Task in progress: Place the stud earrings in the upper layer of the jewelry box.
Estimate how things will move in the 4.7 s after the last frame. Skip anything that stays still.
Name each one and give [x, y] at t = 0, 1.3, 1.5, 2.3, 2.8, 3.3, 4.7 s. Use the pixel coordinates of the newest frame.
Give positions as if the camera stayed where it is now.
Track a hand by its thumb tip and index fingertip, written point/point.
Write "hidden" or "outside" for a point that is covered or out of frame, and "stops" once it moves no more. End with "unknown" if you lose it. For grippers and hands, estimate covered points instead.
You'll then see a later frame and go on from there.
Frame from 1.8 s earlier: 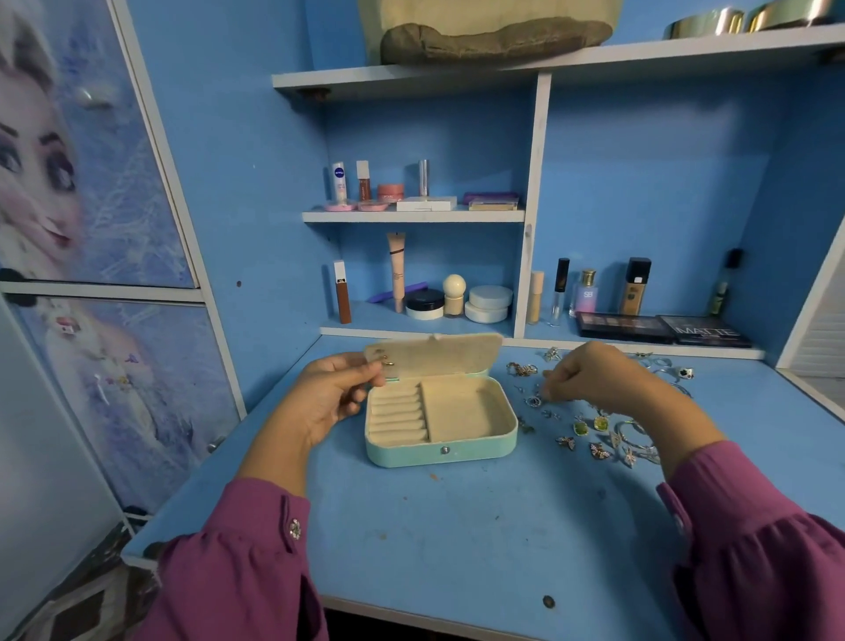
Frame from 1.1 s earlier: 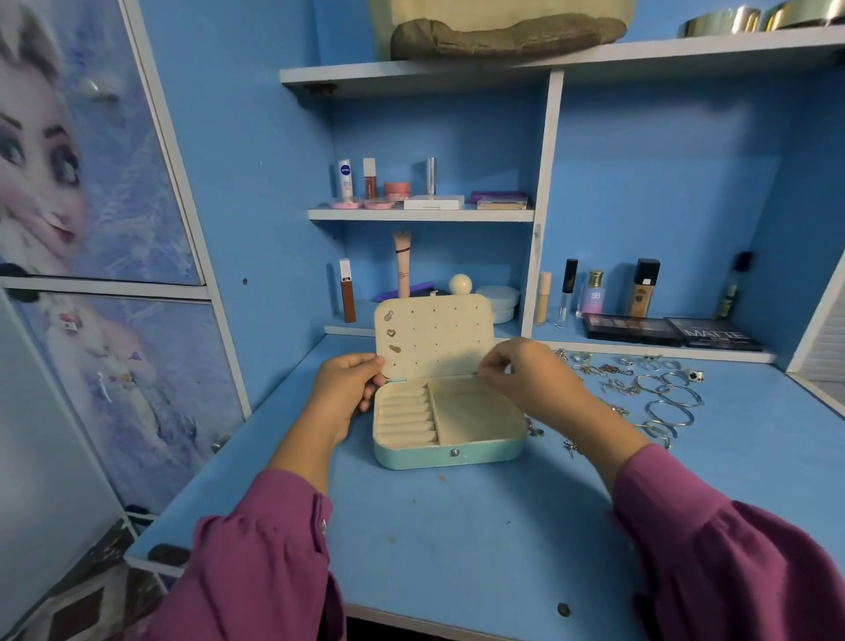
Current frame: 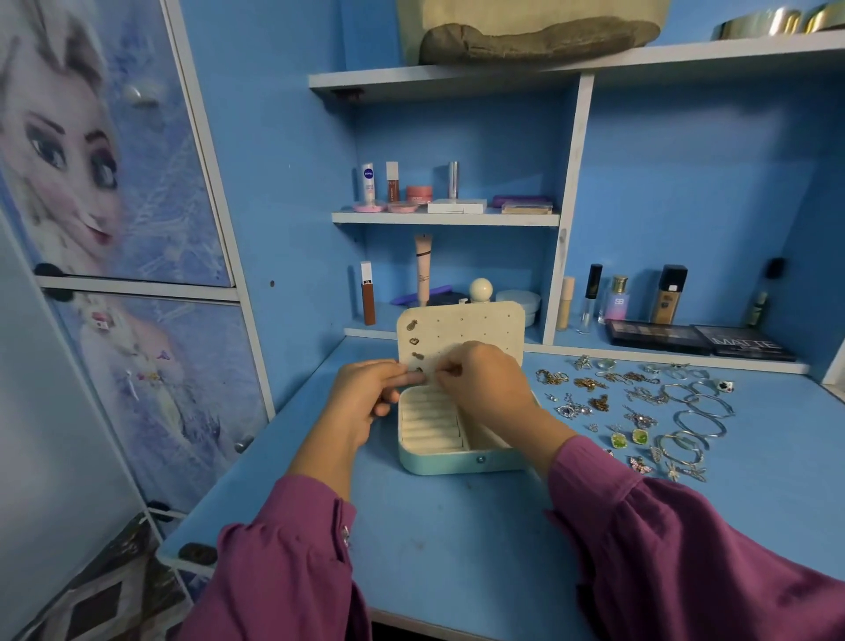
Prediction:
mint green jewelry box with perforated flap: [462, 399] [472, 415] [471, 415] [471, 416] [472, 415] [472, 415] [463, 420]
left hand: [401, 369]/[404, 370] [409, 383]/[414, 375] stops
right hand: [445, 366]/[442, 376] [560, 427]/[559, 429] [558, 430]/[558, 430] [569, 427]/[567, 431] [565, 424]/[568, 434] [550, 373]/[548, 381] [420, 372]/[425, 373]

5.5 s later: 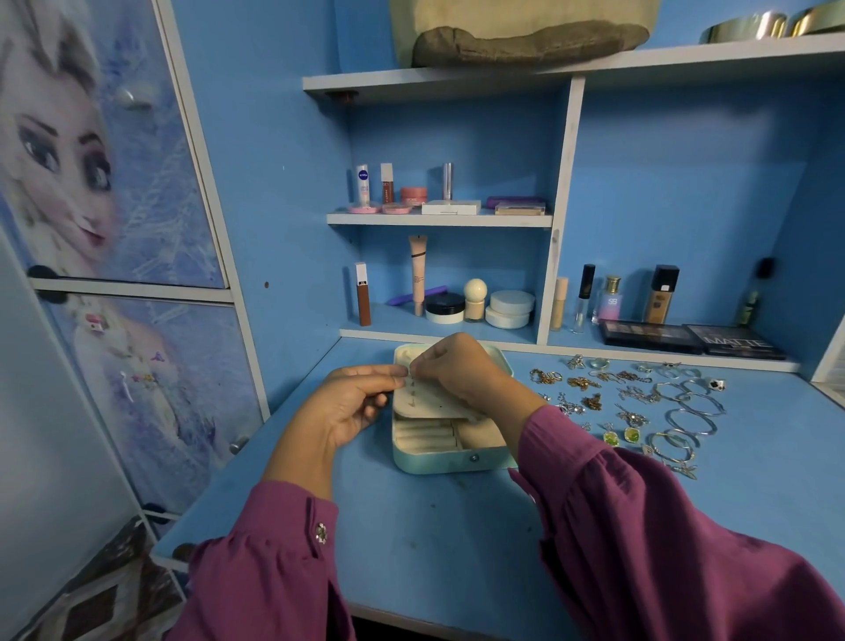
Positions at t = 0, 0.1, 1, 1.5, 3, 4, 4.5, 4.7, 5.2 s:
mint green jewelry box with perforated flap: [456, 419] [456, 419] [456, 419] [465, 414] [464, 403] stops
tiny metal stud earring: hidden hidden hidden hidden [545, 377] [489, 350] [436, 326] [434, 325] hidden
left hand: [404, 387]/[408, 375] [404, 387]/[408, 374] [403, 389]/[408, 371] [389, 386]/[409, 371] [408, 354]/[411, 356] [405, 339]/[403, 333] [405, 340]/[412, 344] [405, 340]/[411, 342] [404, 340]/[407, 339]
right hand: [411, 365]/[415, 367] [412, 369]/[413, 370] [418, 370]/[423, 377] [469, 359]/[458, 368] [556, 378]/[547, 378] [496, 341]/[494, 347] [441, 315]/[438, 314] [441, 320]/[438, 319] [436, 315]/[445, 293]

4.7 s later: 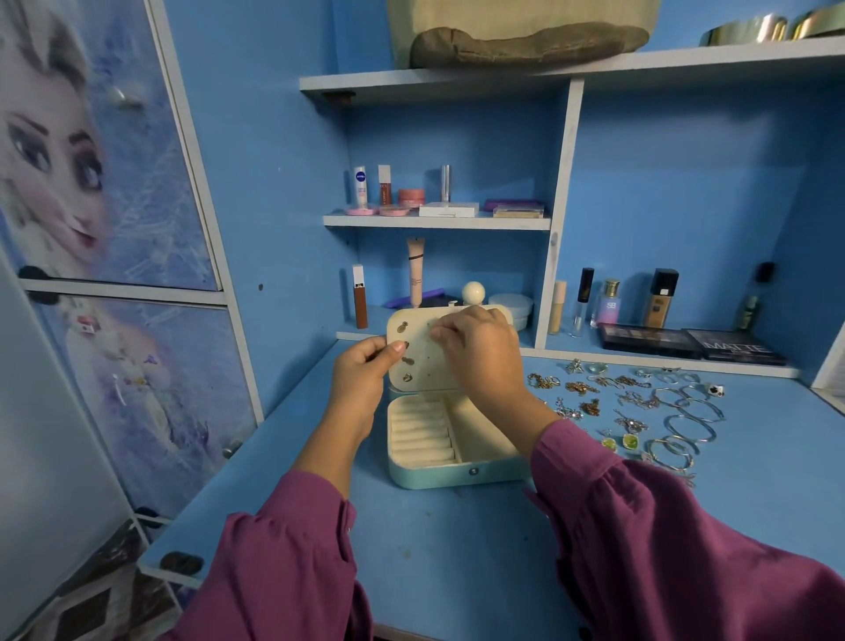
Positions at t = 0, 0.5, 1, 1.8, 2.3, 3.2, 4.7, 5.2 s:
left hand: [401, 343]/[408, 346] [400, 344]/[403, 343] [397, 339]/[400, 333] [411, 391]/[421, 378] [411, 391]/[422, 381] [408, 384]/[422, 380] [404, 393]/[426, 384] [404, 393]/[426, 384]
right hand: [438, 324]/[435, 322] [432, 318]/[442, 296] [433, 320]/[434, 318] [438, 387]/[442, 388] [441, 382]/[446, 387] [556, 408]/[555, 409] [561, 425]/[558, 429] [556, 430]/[556, 433]

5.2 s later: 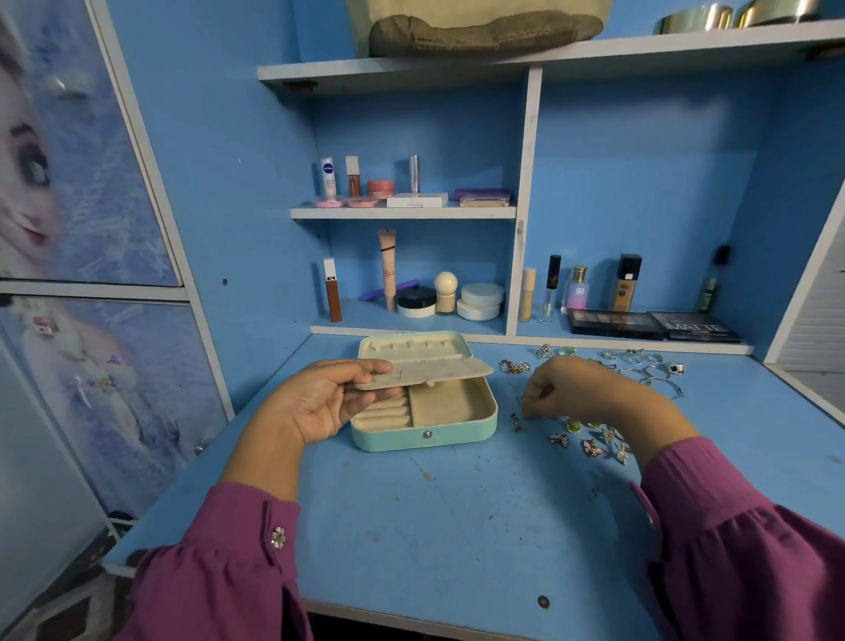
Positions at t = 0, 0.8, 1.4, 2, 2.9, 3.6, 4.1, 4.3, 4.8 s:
left hand: [374, 383]/[394, 373] [375, 382]/[393, 370] [374, 382]/[394, 372] [375, 383]/[392, 372] [375, 379]/[395, 368] [342, 328]/[376, 354] [379, 370]/[376, 344] [380, 365]/[375, 344] [379, 364]/[371, 351]
right hand: [524, 412]/[523, 415] [442, 361]/[443, 368] [404, 363]/[411, 374] [404, 359]/[414, 367] [394, 367]/[393, 367] [419, 359]/[415, 351] [426, 350]/[418, 340] [424, 354]/[420, 344] [401, 357]/[402, 345]

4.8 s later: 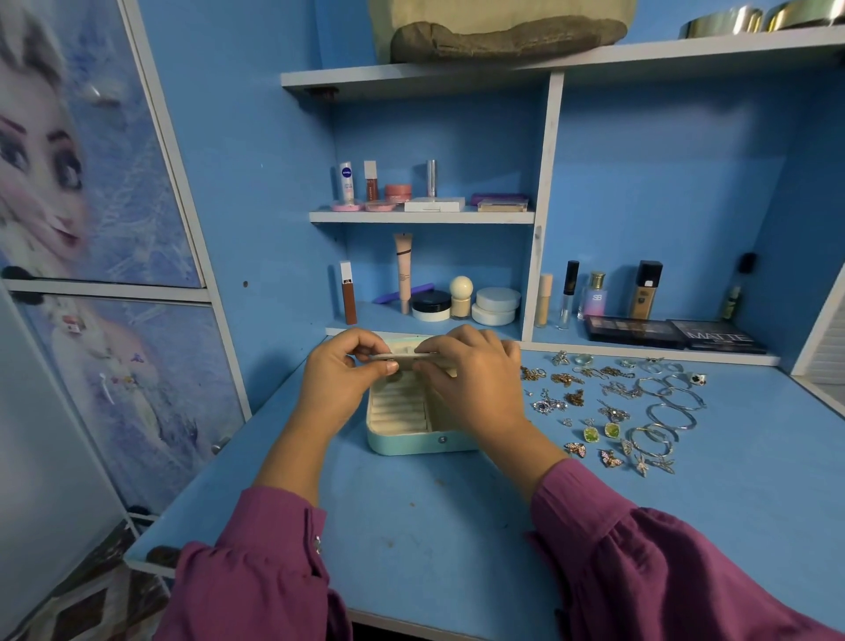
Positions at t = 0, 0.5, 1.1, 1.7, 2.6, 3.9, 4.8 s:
mint green jewelry box with perforated flap: [433, 400] [433, 398] [439, 398] [438, 398] [436, 382] [432, 386] [433, 399]
tiny metal stud earring: hidden hidden hidden hidden [518, 372] [413, 332] hidden
left hand: [395, 368]/[388, 355] [395, 371]/[387, 360] [365, 376]/[378, 354] [380, 360]/[383, 353] [376, 343]/[383, 338] [380, 345]/[387, 343] [383, 356]/[398, 355]
right hand: [417, 361]/[418, 349] [425, 362]/[424, 353] [482, 358]/[479, 347] [508, 343]/[504, 330] [523, 366]/[525, 379] [418, 333]/[435, 293] [426, 358]/[439, 350]

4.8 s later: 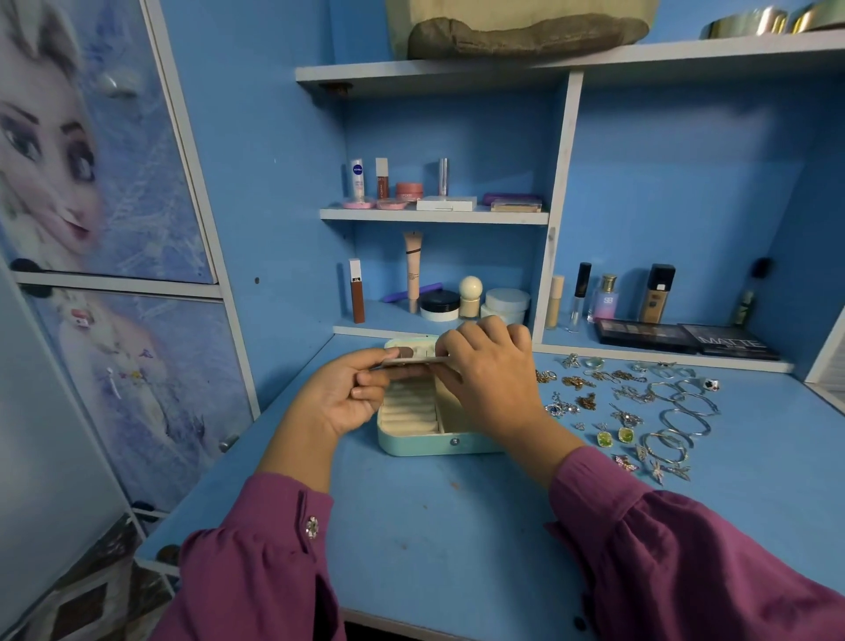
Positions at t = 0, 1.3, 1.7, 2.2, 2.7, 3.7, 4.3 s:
left hand: [395, 356]/[410, 355] [396, 386]/[415, 374] [396, 386]/[416, 375] [395, 386]/[418, 375] [396, 386]/[414, 374] [397, 385]/[412, 371] [399, 384]/[408, 368]
right hand: [438, 359]/[452, 351] [539, 411]/[534, 414] [541, 412]/[538, 415] [519, 423]/[520, 422] [513, 348]/[510, 358] [425, 364]/[433, 374] [424, 371]/[429, 382]

